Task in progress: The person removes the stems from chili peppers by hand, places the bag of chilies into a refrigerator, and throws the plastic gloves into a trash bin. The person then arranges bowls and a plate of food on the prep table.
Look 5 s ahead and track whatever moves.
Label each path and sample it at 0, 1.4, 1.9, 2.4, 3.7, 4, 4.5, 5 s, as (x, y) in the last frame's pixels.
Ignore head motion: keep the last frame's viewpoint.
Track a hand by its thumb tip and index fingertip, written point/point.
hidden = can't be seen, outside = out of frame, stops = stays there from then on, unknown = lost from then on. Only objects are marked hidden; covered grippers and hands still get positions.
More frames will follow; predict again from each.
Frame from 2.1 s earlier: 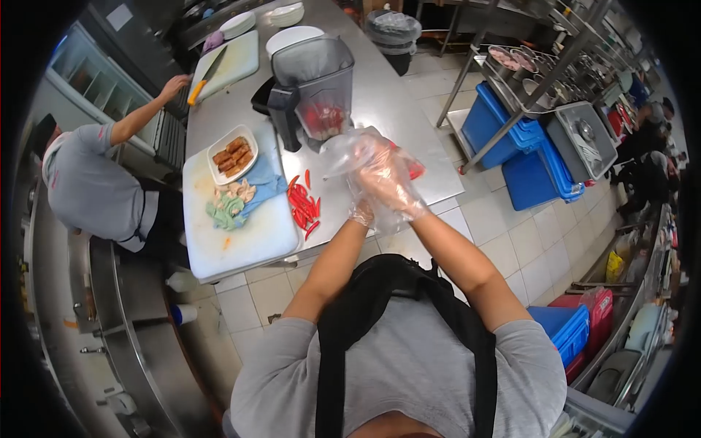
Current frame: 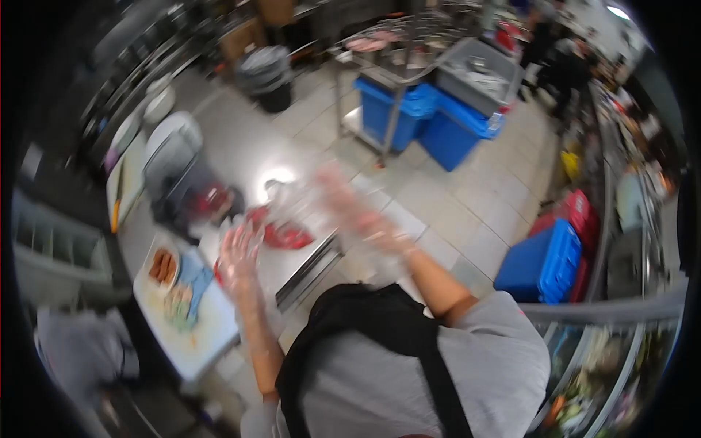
clear plastic bag of red chilies: (283, 228) (346, 224) (500, 172) (542, 214) (570, 236) (574, 239) (624, 288) hidden
glass refrigerator door: (613, 372) (613, 372) (613, 372) (613, 372) (626, 367) (630, 371) (581, 415) outside
left hand: (241, 258)/(230, 232) (337, 208)/(337, 196) (490, 157)/(502, 147) (555, 198)/(564, 198) (576, 224)/(573, 222) (579, 231)/(575, 229) (639, 298)/(635, 302) unknown
right hand: (350, 231)/(338, 212) (373, 182)/(370, 170) (527, 189)/(532, 176) (566, 192)/(564, 188) (632, 288)/(630, 294) (624, 277)/(627, 281) (626, 264)/(635, 242) (472, 362)/(438, 385)

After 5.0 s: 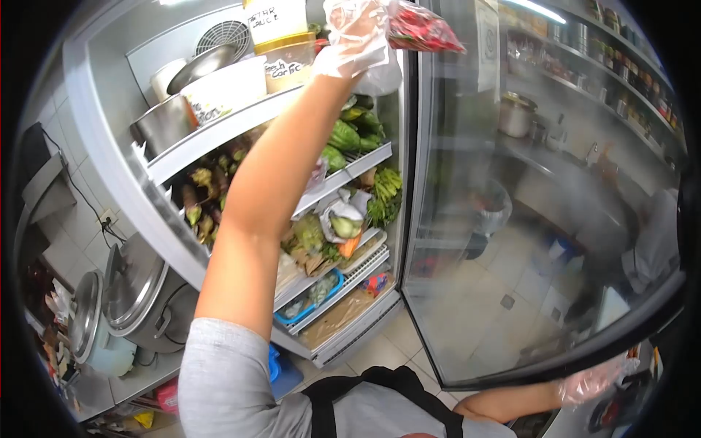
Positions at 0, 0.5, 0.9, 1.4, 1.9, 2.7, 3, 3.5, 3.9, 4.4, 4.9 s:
clear plastic bag of red chilies: (422, 30) (374, 30) (338, 33) (338, 33) hidden hidden hidden hidden hidden hidden hidden
glass refrigerator door: (531, 197) (526, 164) (542, 199) (421, 341) stops
clear plastic gloves: hidden hidden hidden outside outside (468, 341) (527, 303) (524, 230) (507, 166) hidden hidden
left hand: (378, 20)/(375, 21) (350, 28)/(346, 18) (487, 260)/(472, 238) outside unknown
right hand: (606, 368)/(622, 354) (619, 319)/(637, 311) (609, 348)/(627, 330) outside outside (485, 357)/(493, 341) (526, 313)/(526, 306) (554, 244)/(544, 245) (555, 329)/(553, 332) (503, 347)/(494, 354) (419, 375)/(414, 374)

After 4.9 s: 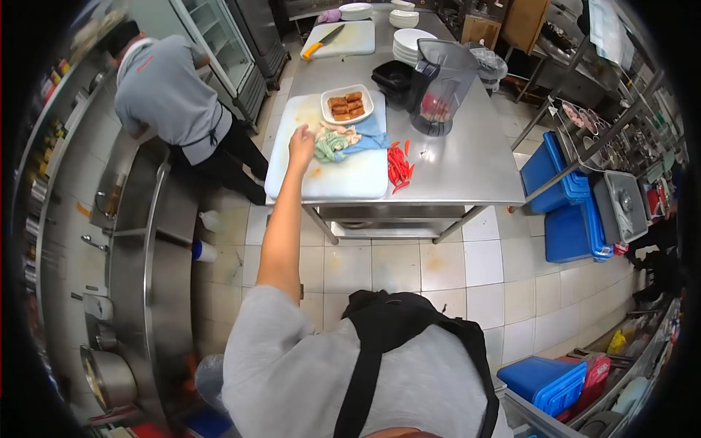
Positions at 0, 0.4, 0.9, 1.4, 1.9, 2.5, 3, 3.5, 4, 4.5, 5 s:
white dish of fried rolls: (346, 105) (346, 105) (346, 105) (346, 108) (348, 103) (424, 176) (479, 174) stops
left hand: (311, 131)/(307, 125) (326, 87)/(325, 86) (299, 93)/(296, 96) (327, 100)/(328, 103) (321, 101)/(325, 104) (393, 166)/(399, 169) (462, 178)/(457, 181) (427, 128)/(421, 147) (445, 135)/(445, 149) (463, 175)/(458, 174) (471, 187)/(461, 183)
right hand: (477, 350)/(474, 351) (463, 362)/(459, 362) (458, 342)/(454, 344) (451, 335)/(447, 337) (461, 294)/(459, 296) (453, 306)/(457, 304) (457, 339)/(457, 338) (480, 334)/(480, 333) (518, 270)/(516, 270) (524, 260)/(522, 260) (530, 259)/(527, 260)

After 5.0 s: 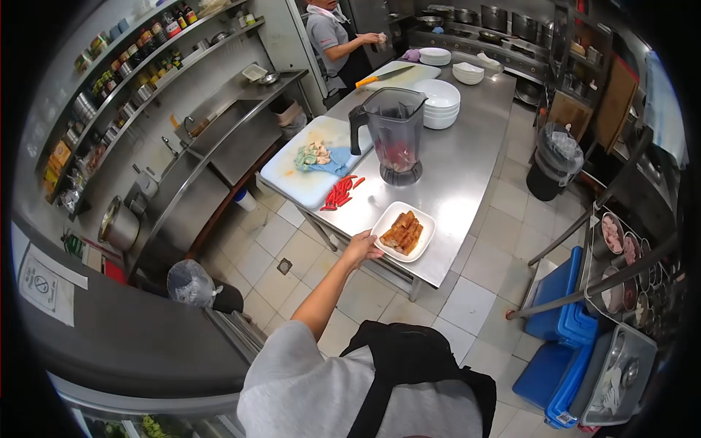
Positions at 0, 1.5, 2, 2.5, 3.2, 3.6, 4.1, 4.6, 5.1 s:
white dish of fried rolls: (403, 232) (408, 233) (429, 221) (472, 165) (486, 127) (483, 110) (476, 95) stops
left hand: (377, 237)/(378, 232) (389, 251)/(391, 240) (414, 243)/(411, 230) (469, 179)/(462, 170) (489, 135)/(482, 134) (487, 117)/(482, 117) (480, 100)/(474, 100) (481, 99)/(475, 100) (487, 99)/(481, 102)

